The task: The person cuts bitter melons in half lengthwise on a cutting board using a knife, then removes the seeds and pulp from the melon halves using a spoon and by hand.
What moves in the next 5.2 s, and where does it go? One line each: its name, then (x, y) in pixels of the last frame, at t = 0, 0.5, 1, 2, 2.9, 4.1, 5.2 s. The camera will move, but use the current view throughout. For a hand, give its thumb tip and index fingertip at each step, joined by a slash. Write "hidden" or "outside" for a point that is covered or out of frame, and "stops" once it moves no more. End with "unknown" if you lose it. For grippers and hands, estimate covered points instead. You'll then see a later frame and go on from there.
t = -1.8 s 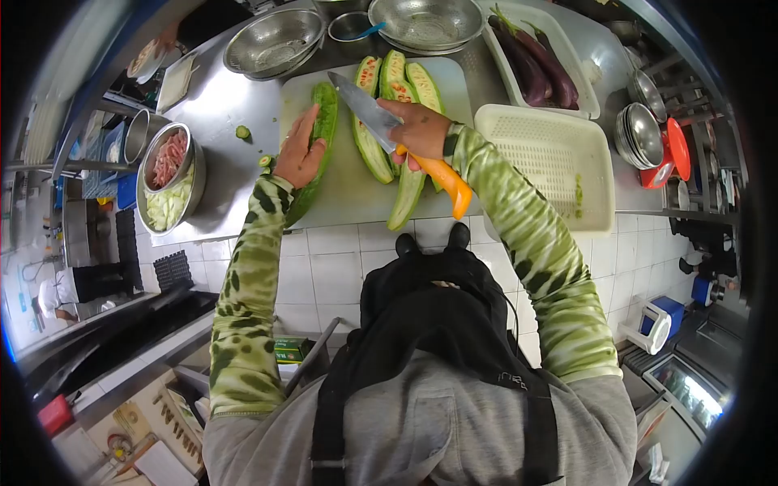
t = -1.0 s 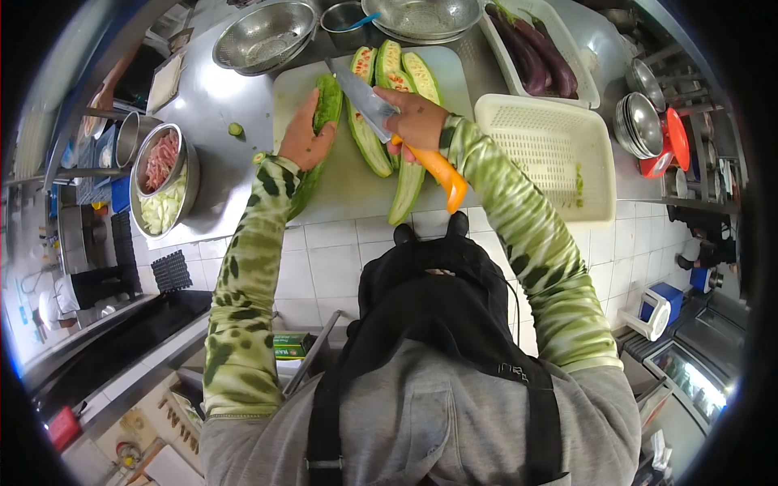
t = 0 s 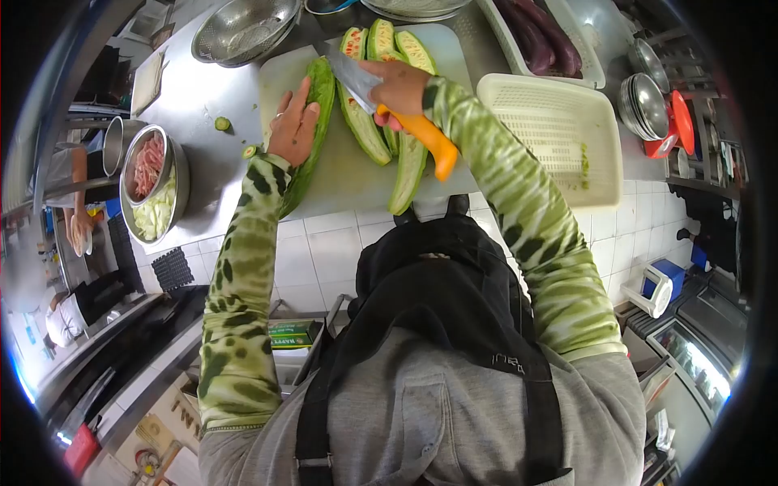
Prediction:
knife with orange handle: (387, 107) (373, 125) (374, 111) (375, 153) (375, 161) (373, 240) (462, 140)
bitter melon: (316, 134) (311, 135) (308, 125) (320, 107) (312, 102) (270, 119) (270, 139)
left hand: (314, 108)/(306, 81) (312, 106)/(304, 80) (293, 161)/(293, 136) (284, 142)/(280, 131) (304, 158)/(300, 148) (274, 116)/(272, 113) (279, 219)/(265, 205)
right hand: (375, 96)/(361, 65) (360, 119)/(353, 83) (357, 109)/(350, 72) (366, 142)/(355, 106) (366, 163)/(354, 122) (376, 255)/(360, 210) (441, 210)/(466, 172)

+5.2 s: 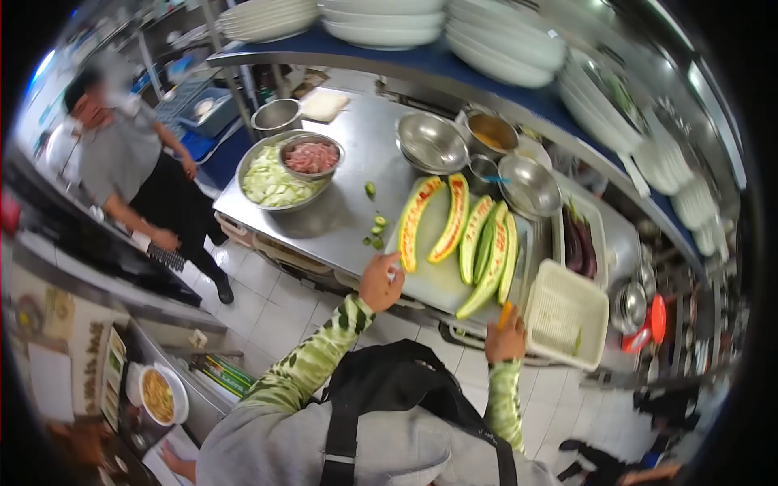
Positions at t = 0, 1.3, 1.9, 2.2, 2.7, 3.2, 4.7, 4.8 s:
left hand: (399, 271)/(398, 255) (339, 101)/(374, 97) (432, 83)/(466, 65) (487, 94)/(512, 85) (447, 122)/(458, 112) (361, 218)/(361, 204) (392, 204)/(393, 199) (386, 160)/(390, 158)
right hand: (493, 324)/(517, 306) (640, 224)/(618, 194) (592, 144)/(579, 114) (604, 156)/(592, 134) (639, 184)/(649, 172) (643, 161)/(656, 148) (687, 260)/(687, 232) (683, 256)/(684, 230)

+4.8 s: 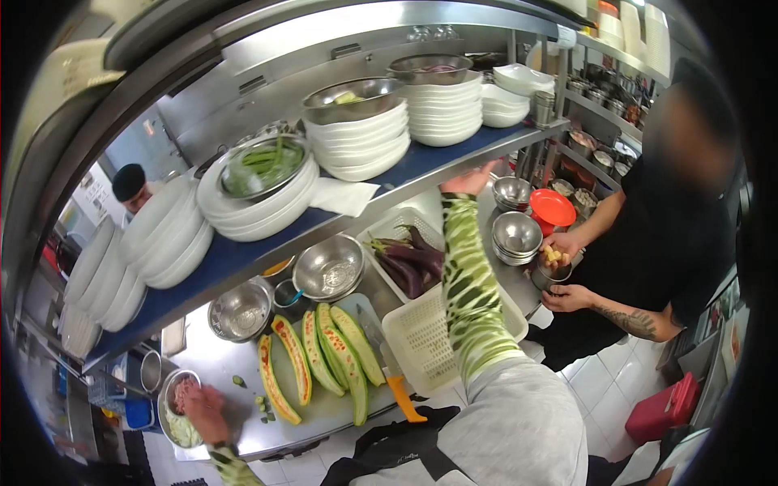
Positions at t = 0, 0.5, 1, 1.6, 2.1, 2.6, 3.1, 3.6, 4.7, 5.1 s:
metal spoon: hidden hidden hidden hidden (397, 292) (320, 402) (325, 403) (320, 413) hidden hidden
small steel bowl: (517, 233) (517, 233) (517, 233) (517, 233) (517, 233) (517, 233) (517, 233) (517, 233) (517, 232) (531, 214)
left hand: (193, 392)/(197, 384) (123, 336)/(135, 316) (147, 340)/(158, 320) (186, 326)/(199, 312) (324, 315)/(329, 310) (318, 401)/(316, 400) (281, 399)/(262, 394) (288, 402)/(279, 394) (293, 396)/(276, 392) (288, 393)/(275, 393)
right hand: (496, 160)/(474, 138) (494, 166)/(473, 142) (505, 154)/(494, 139) (487, 148)/(484, 143) (400, 269)/(389, 274) (330, 409)/(325, 397) (329, 409)/(331, 408) (321, 418)/(322, 416) (518, 259)/(521, 255) (533, 227)/(536, 220)

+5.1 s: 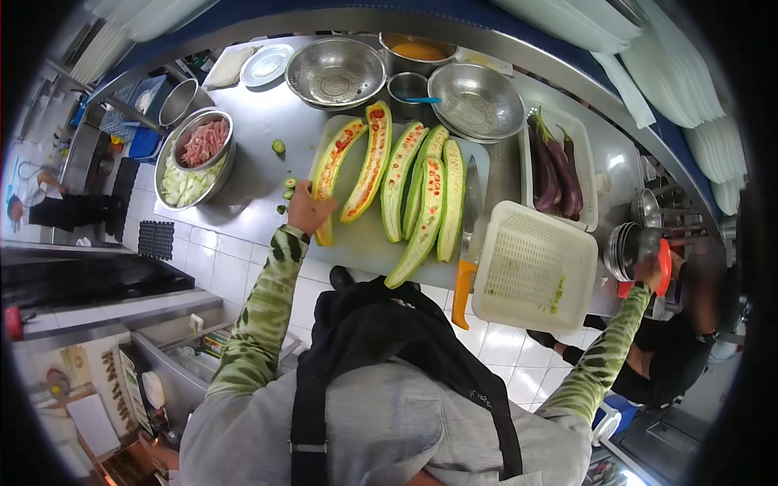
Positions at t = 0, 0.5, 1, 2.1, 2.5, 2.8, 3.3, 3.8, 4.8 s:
bitter melon: (327, 174) (271, 167) (269, 171) (323, 226) (332, 216) (330, 213) (319, 179) (326, 164) (297, 114)
metal spoon: hidden hidden (305, 179) (384, 192) (368, 181) (356, 174) (338, 163) (323, 166) hidden
small steel bowl: (647, 249) (433, 168) (303, 168) (306, 168) (328, 153) (288, 156) (275, 161) stops
left hand: (336, 200)/(318, 189) (270, 191)/(271, 172) (255, 194)/(264, 171) (293, 243)/(315, 223) (313, 232)/(332, 214) (297, 237)/(320, 211) (290, 222)/(304, 199) (290, 199)/(303, 171) (258, 126)/(275, 114)
right hand: (640, 259)/(645, 257) (472, 220)/(472, 205) (308, 200)/(314, 178) (382, 199)/(385, 197) (361, 165)/(374, 172) (319, 145)/(333, 139) (345, 172)/(346, 166) (328, 183)/(333, 178) (278, 151)/(285, 141)

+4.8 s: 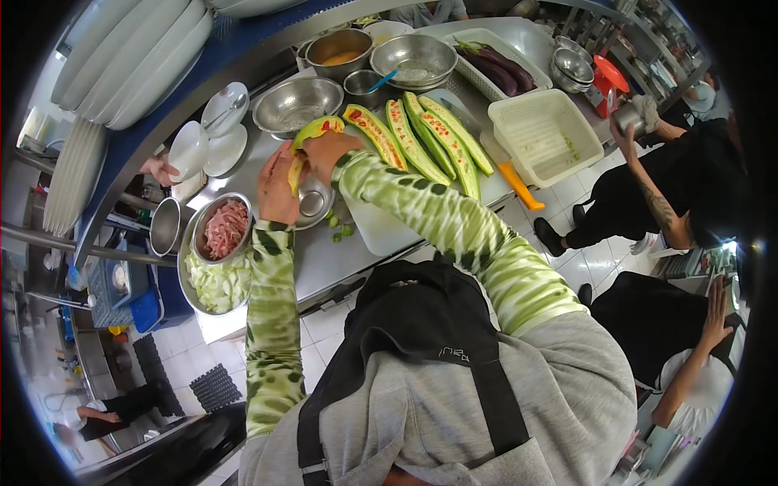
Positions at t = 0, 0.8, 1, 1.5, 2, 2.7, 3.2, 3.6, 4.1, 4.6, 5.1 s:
bitter melon: (304, 140) (301, 137) (298, 139) (293, 144) (379, 127) (288, 133) (306, 117) (292, 122) (256, 157) (324, 145) (362, 158)
metal spoon: hidden hidden (292, 199) hidden hidden (282, 156) (287, 177) (290, 194) (289, 166) hidden hidden
left hand: (288, 155)/(292, 142) (272, 148)/(285, 140) (272, 145)/(283, 136) (259, 142)/(269, 123) (324, 165)/(345, 155) (256, 176)/(264, 165) (271, 154)/(279, 143) (258, 157)/(270, 146) (235, 182)/(247, 169) (300, 163)/(314, 154) (344, 184)/(354, 173)
right hand: (318, 166)/(316, 158) (295, 195)/(283, 185) (305, 194)/(294, 186) (319, 140)/(324, 136) (384, 117)/(389, 133) (297, 160)/(298, 155) (293, 177)/(292, 173) (292, 181)/(291, 180) (307, 181)/(305, 171) (335, 153)/(335, 146) (370, 201)/(373, 192)

